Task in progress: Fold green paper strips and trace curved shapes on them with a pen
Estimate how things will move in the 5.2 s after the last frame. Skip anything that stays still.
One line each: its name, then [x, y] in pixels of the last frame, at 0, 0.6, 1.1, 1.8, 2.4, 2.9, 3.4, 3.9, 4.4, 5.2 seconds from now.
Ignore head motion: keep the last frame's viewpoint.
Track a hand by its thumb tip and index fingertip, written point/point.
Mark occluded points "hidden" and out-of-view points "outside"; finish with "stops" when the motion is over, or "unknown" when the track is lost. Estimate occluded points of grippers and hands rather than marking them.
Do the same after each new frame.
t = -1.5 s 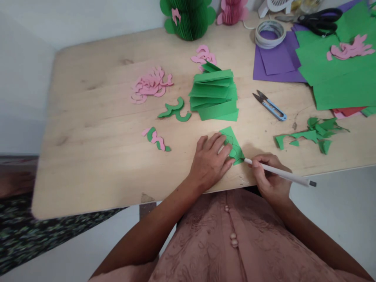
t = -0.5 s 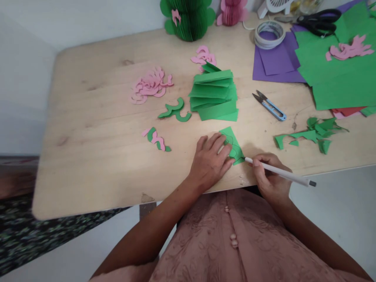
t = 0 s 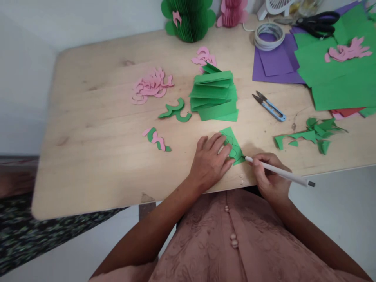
white pen: [279, 172] [274, 176] [262, 177] [267, 178] [276, 165] [275, 165] [275, 164] [274, 164] [274, 164] [277, 166]
right hand: [254, 160]/[253, 161] [255, 164]/[252, 149] [248, 165]/[243, 153] [250, 167]/[244, 156] [255, 156]/[251, 156] [254, 156]/[250, 156] [254, 156]/[250, 156] [254, 156]/[250, 155] [253, 156]/[250, 156] [256, 158]/[252, 158]

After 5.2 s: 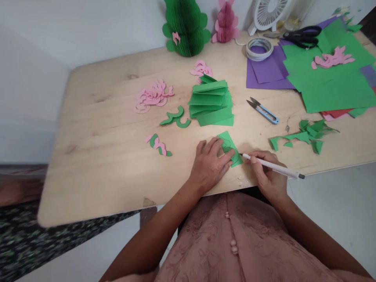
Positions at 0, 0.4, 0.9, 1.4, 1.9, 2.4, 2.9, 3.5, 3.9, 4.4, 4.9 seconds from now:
white pen: [273, 166] [274, 169] [273, 169] [272, 169] [272, 169] [273, 169] [273, 169] [280, 169] [276, 171] [272, 169] [264, 175]
right hand: [252, 159]/[249, 159] [253, 162]/[249, 162] [252, 161]/[249, 161] [251, 161]/[248, 162] [252, 161]/[248, 162] [252, 161]/[249, 162] [252, 162]/[249, 164] [258, 160]/[254, 163] [255, 162]/[251, 156] [253, 161]/[249, 154] [248, 166]/[243, 155]

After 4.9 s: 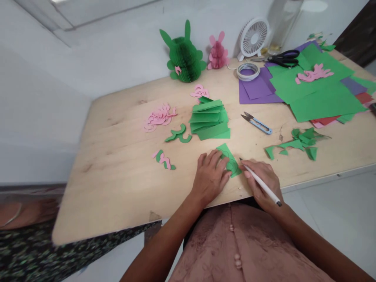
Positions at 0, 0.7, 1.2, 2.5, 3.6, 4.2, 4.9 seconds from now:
white pen: [261, 183] [259, 176] [254, 176] [254, 183] [256, 161] [254, 157] [253, 158]
right hand: [246, 174]/[240, 164] [242, 170]/[236, 161] [239, 172]/[232, 164] [239, 173]/[232, 164] [239, 160]/[240, 166] stops

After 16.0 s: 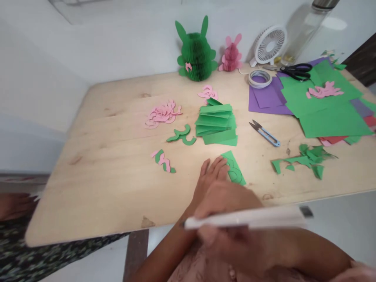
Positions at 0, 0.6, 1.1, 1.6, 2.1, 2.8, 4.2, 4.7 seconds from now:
white pen: [247, 219] [271, 178] [269, 178] [267, 198] [275, 179] [268, 177] stops
right hand: [202, 221]/[198, 220] [247, 174]/[247, 178] [246, 175]/[245, 178] [222, 199]/[220, 202] [251, 176]/[250, 180] [246, 175]/[245, 178] stops

